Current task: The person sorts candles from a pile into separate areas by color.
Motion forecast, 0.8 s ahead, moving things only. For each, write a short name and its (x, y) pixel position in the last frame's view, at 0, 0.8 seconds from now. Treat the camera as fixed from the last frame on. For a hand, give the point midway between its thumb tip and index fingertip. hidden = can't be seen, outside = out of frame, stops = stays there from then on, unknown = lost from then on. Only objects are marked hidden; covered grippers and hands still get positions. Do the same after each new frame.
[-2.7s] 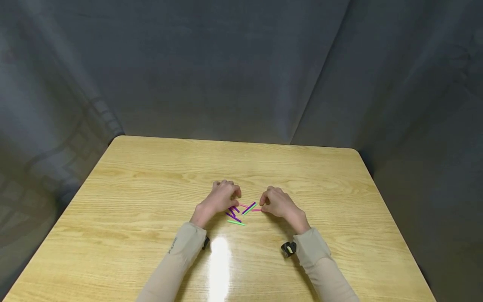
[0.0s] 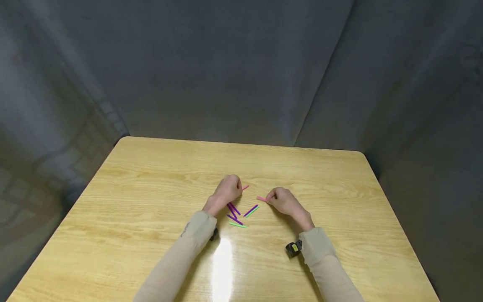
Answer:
pink candle: (263, 200) (262, 183)
right hand: (271, 202) (269, 187)

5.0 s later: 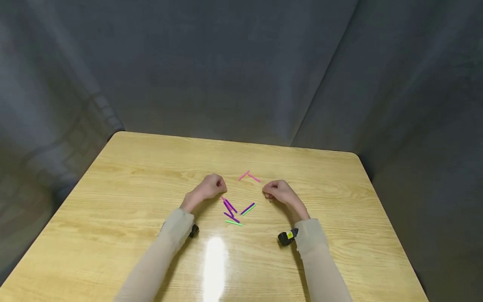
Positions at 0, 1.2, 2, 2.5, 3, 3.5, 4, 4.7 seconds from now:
pink candle: (227, 205) (228, 205) (229, 203) (228, 201) (231, 194) (232, 178) (235, 176) (237, 174)
left hand: (226, 191) (224, 200) (223, 200) (223, 197) (225, 193) (225, 181) (230, 177) (231, 177)
right hand: (266, 192) (266, 199) (266, 199) (263, 202) (254, 204) stops

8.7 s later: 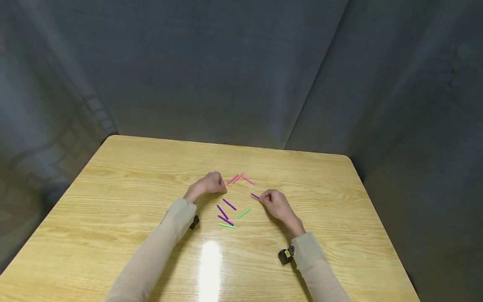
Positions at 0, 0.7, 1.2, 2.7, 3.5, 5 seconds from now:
purple candle: (256, 197) (269, 194) (270, 192) (271, 195) stops
left hand: (225, 193) (226, 196) (227, 199) (226, 201) (229, 200) (234, 202)
right hand: (264, 201) (277, 198) (279, 199) (280, 199) (281, 199) (246, 203)

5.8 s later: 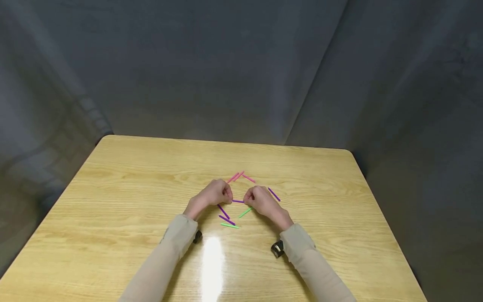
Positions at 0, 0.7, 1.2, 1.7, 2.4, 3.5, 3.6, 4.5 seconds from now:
purple candle: (239, 201) (259, 200) (277, 194) stops
purple candle: (223, 211) (223, 211) (223, 211) (224, 214) (226, 210) (230, 204) (231, 204) (237, 204)
left hand: (233, 203) (229, 206) (228, 208) (224, 209) (222, 211) (224, 209) (226, 209) (233, 209)
right hand: (247, 204) (266, 203) (282, 198) (285, 199) (285, 199) (285, 199) (285, 199) (280, 190)

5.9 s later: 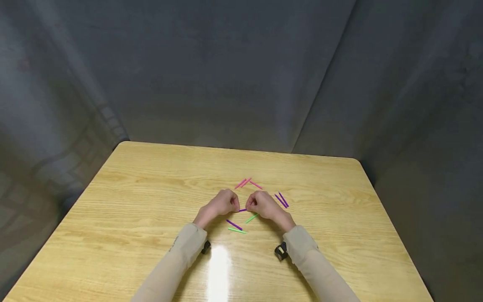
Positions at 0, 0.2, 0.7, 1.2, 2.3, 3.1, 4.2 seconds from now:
purple candle: (243, 210) (242, 209) (243, 212) (252, 207) (279, 198) (285, 197) (286, 196)
left hand: (240, 211) (239, 211) (238, 212) (238, 213) (235, 217) (235, 223) (234, 222)
right hand: (250, 209) (250, 210) (252, 211) (261, 210) (288, 205) (294, 203) (294, 203)

